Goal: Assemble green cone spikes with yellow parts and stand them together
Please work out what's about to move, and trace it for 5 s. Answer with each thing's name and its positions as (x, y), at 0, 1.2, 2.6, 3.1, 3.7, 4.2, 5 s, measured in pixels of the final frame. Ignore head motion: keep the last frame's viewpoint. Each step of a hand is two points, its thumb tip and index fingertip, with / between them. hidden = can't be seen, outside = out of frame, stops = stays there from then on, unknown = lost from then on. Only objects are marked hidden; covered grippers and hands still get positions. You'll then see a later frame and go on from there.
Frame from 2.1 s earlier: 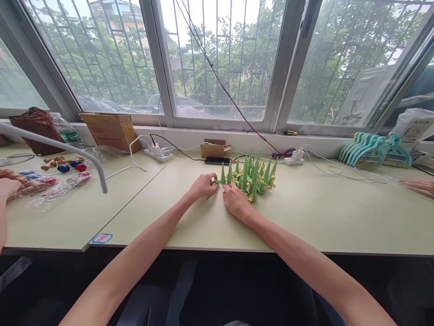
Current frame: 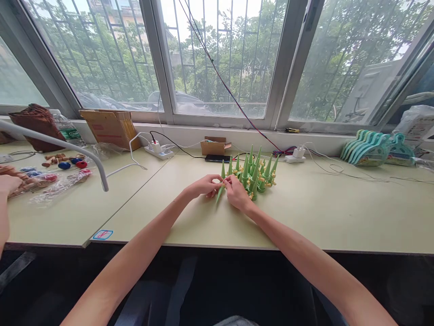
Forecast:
green cone spike: (220, 193) (220, 195) (231, 196) (231, 195) stops
small yellow plastic part: (224, 184) (224, 186) hidden hidden hidden (236, 181) hidden
left hand: (227, 186)/(225, 187) (228, 187)/(225, 186) (236, 186)/(231, 187) (236, 183)/(234, 183) (236, 185)/(235, 183) (235, 179)/(233, 177) (236, 186)/(236, 180)
right hand: (225, 181)/(224, 184) (227, 181)/(226, 185) (238, 189)/(235, 192) (239, 187)/(237, 190) (240, 186)/(238, 188) (237, 187)/(237, 181) (240, 186)/(239, 188)

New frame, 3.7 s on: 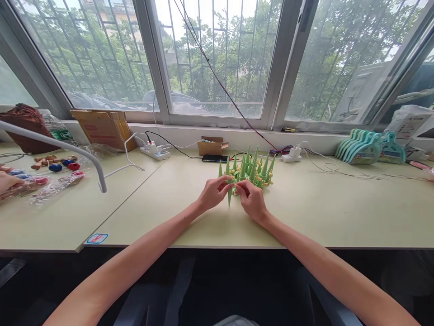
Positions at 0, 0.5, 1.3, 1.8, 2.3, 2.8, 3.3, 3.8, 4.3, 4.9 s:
green cone spike: (229, 194) (228, 190) (229, 193) (230, 194) (229, 191) (227, 194) (228, 193) (228, 191) (228, 189) (230, 182)
left hand: (233, 185)/(232, 183) (232, 179)/(230, 177) (233, 186)/(233, 180) (234, 190)/(237, 182) (233, 183)/(232, 177) (233, 184)/(232, 180) (233, 185)/(233, 180) (234, 185)/(234, 180) (234, 182)/(233, 175) (227, 172)/(226, 197)
right hand: (238, 186)/(236, 189) (234, 187)/(234, 181) (237, 187)/(237, 188) (239, 185)/(241, 194) (238, 184)/(236, 179) (238, 187)/(234, 184) (238, 186)/(234, 188) (239, 184)/(237, 192) stops

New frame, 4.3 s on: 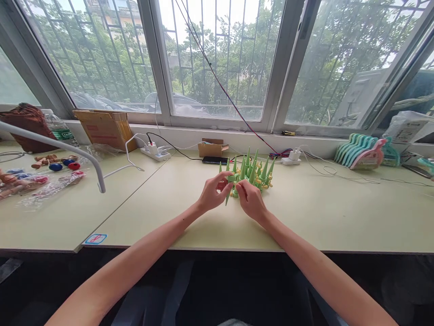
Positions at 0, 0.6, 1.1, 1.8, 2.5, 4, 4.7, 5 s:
green cone spike: (228, 191) (230, 184) (232, 186) (234, 184) (235, 186) (236, 193) (234, 184) (232, 184)
left hand: (234, 184)/(233, 177) (228, 174)/(226, 199) (230, 180)/(234, 199) (235, 194)/(230, 195) (234, 193)/(235, 188) (237, 189)/(233, 186) (229, 176)/(230, 186) (232, 176)/(231, 197)

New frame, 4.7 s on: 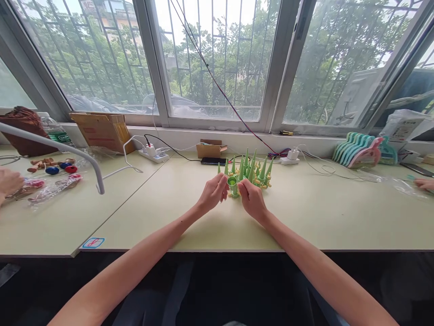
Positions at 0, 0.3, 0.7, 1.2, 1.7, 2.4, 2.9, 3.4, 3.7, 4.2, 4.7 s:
green cone spike: (233, 185) (231, 185) (233, 187) (234, 185) (235, 187) (236, 196) (235, 195) (234, 194) (228, 191) (223, 184) (223, 188)
left hand: (227, 177)/(229, 186) (230, 177)/(230, 198) (231, 184)/(231, 193) (233, 192)/(236, 189) (232, 182)/(229, 182) (235, 189)/(232, 185) (236, 190)/(232, 188) (235, 187)/(234, 185) (230, 181)/(230, 177) (225, 175)/(224, 175) (229, 181)/(224, 178)
right hand: (240, 184)/(241, 193) (239, 186)/(241, 194) (240, 186)/(243, 195) (241, 184)/(246, 194) (242, 183)/(245, 192) (240, 185)/(245, 194) (240, 184)/(245, 194) (239, 185)/(242, 195) (239, 187)/(238, 196) (228, 199)/(226, 203) (227, 202)/(222, 204)

